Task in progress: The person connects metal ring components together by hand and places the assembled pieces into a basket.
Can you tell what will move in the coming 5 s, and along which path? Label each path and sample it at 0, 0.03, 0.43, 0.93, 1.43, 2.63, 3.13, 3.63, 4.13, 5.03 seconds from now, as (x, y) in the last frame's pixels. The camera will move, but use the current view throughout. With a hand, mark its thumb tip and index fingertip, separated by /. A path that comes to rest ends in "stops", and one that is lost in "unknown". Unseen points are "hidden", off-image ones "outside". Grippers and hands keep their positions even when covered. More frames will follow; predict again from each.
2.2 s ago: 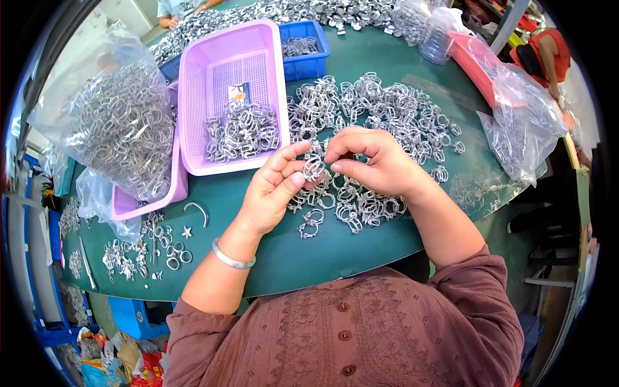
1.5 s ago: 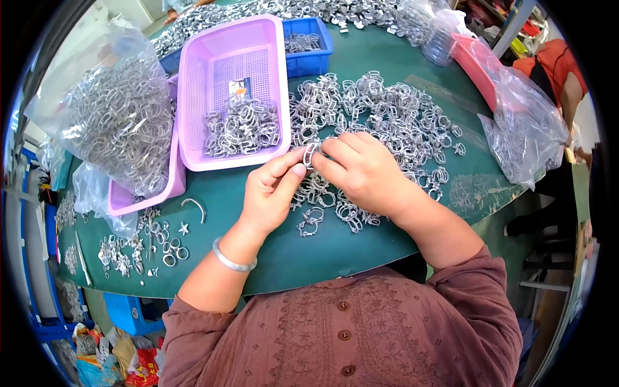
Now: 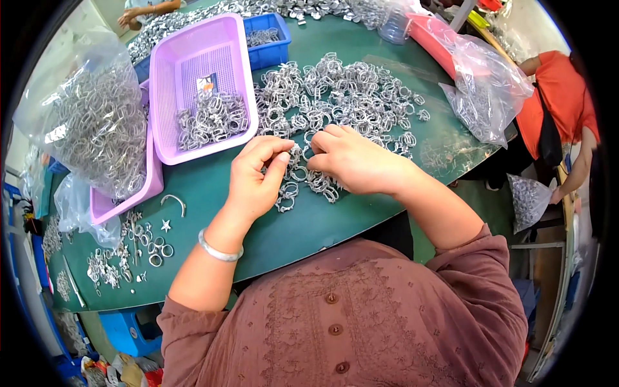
silver metal ring: hidden hidden hidden (321, 161) (319, 160) (308, 152) (311, 154) (497, 46) hidden hidden
left hand: (285, 155)/(291, 145) (286, 156)/(293, 146) (309, 195)/(305, 165) (311, 181)/(306, 159) (309, 172)/(304, 155) (290, 154)/(306, 150) (294, 156)/(310, 153) (291, 165)/(300, 164) (295, 169)/(301, 163) (288, 155)/(291, 144)
right hand: (330, 170)/(319, 166) (331, 170)/(320, 165) (331, 171)/(328, 166) (334, 153)/(335, 152) (335, 152)/(327, 149) (326, 159)/(322, 148) (326, 159)/(320, 147) (495, 43)/(495, 40) (399, 83)/(396, 72) (305, 151)/(288, 115)

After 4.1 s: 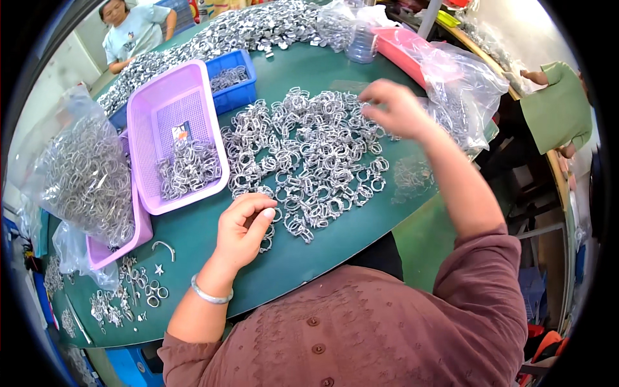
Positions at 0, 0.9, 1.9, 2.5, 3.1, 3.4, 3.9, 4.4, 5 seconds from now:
left hand: (269, 212)/(274, 205) (259, 200)/(262, 189) (251, 197)/(256, 186) (254, 198)/(256, 185) (255, 198)/(258, 189) (256, 199)/(259, 190) (253, 198)/(259, 187) (261, 203)/(259, 186) (258, 203)/(257, 185)
right hand: (365, 110)/(362, 99) (274, 195)/(254, 163) (275, 192)/(272, 185) (276, 193)/(272, 185) (274, 195)/(271, 187) (273, 197)/(269, 187) (273, 197)/(270, 186) (274, 197)/(272, 188) (273, 200)/(270, 192)

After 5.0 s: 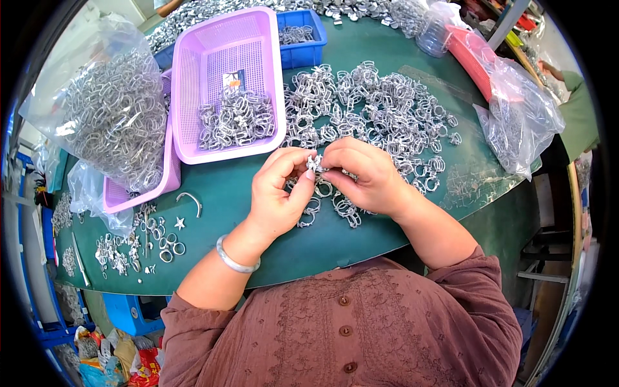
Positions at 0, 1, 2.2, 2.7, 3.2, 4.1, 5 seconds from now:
silver metal ring: (314, 164) (323, 92) hidden hidden hidden hidden hidden
silver metal ring: hidden hidden (326, 84) (312, 145) (309, 159) (311, 158) (310, 154)
left hand: (310, 173)/(314, 153) (311, 173)/(314, 154) (308, 172)/(311, 156) (313, 169)/(303, 141) (304, 172)/(305, 136) (303, 169)/(293, 131) (304, 168)/(295, 136)
right hand: (329, 174)/(330, 164) (329, 97)/(326, 90) (335, 92)/(336, 87) (326, 141)/(318, 138) (322, 162)/(313, 149) stops

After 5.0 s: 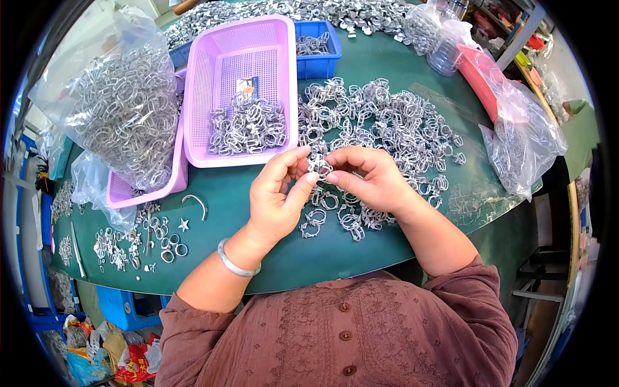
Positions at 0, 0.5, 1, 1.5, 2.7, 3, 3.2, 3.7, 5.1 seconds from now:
left hand: (313, 180)/(306, 148) (317, 182)/(311, 149) (319, 183)/(312, 161) (316, 181)/(313, 157) (313, 177)/(314, 156) (312, 176)/(315, 160) (311, 172)/(316, 165) (299, 162)/(314, 171) (301, 165)/(296, 151)
right hand: (330, 178)/(326, 163) (331, 176)/(325, 164) (336, 175)/(332, 157) (338, 173)/(333, 149) (342, 167)/(336, 150) (341, 167)/(335, 150) (340, 167)/(334, 151) (340, 169)/(333, 151) (345, 156)/(341, 144)

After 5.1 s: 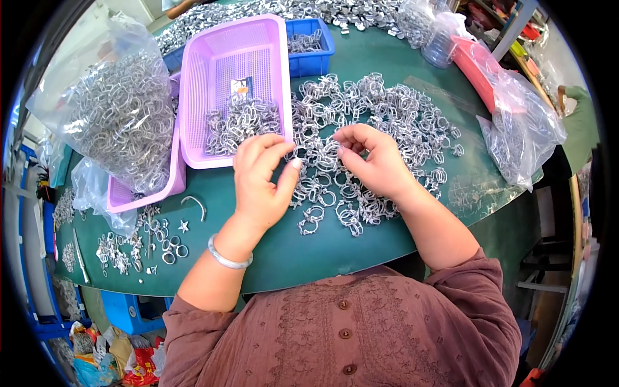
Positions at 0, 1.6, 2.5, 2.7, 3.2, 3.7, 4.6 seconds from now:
left hand: (297, 162)/(291, 148) (308, 172)/(310, 151) (309, 176)/(310, 153) (307, 176)/(309, 151) (311, 178)/(309, 156) (313, 180)/(296, 137) (310, 179)/(293, 130)
right hand: (341, 151)/(337, 140) (335, 164)/(326, 163) (334, 164)/(325, 161) (334, 165)/(325, 162) (332, 171)/(325, 162) (334, 174)/(327, 152) (337, 170)/(326, 141)

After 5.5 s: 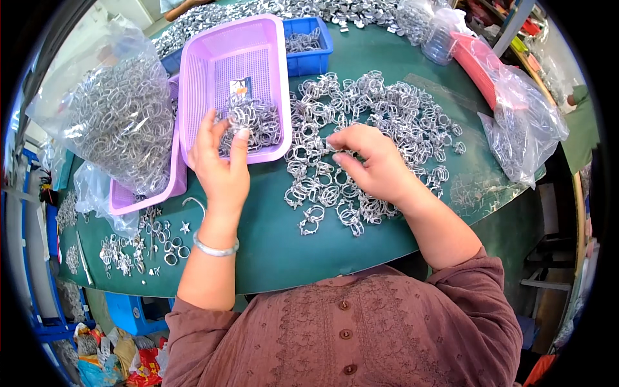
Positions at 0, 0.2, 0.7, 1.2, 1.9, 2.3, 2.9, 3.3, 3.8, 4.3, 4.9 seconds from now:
silver metal ring: hidden hidden (327, 153) (322, 160) (320, 161) (319, 161) (317, 164) (318, 165) (318, 164) (319, 166) (320, 169)
left hand: (245, 133)/(219, 113) (256, 141)/(242, 123) (309, 172)/(304, 150) (312, 173)/(306, 154) (310, 172)/(306, 155) (309, 175)/(309, 153) (309, 175)/(303, 147) (310, 178)/(287, 129) (308, 179)/(292, 131) (310, 181)/(296, 135) (318, 186)/(304, 138)
right hand: (339, 158)/(332, 143) (333, 171)/(329, 158) (336, 155)/(335, 149) (335, 155)/(330, 156) (335, 157)/(327, 159) (335, 159)/(330, 158) (331, 172)/(327, 160) (333, 171)/(328, 149) (335, 169)/(328, 142) stops

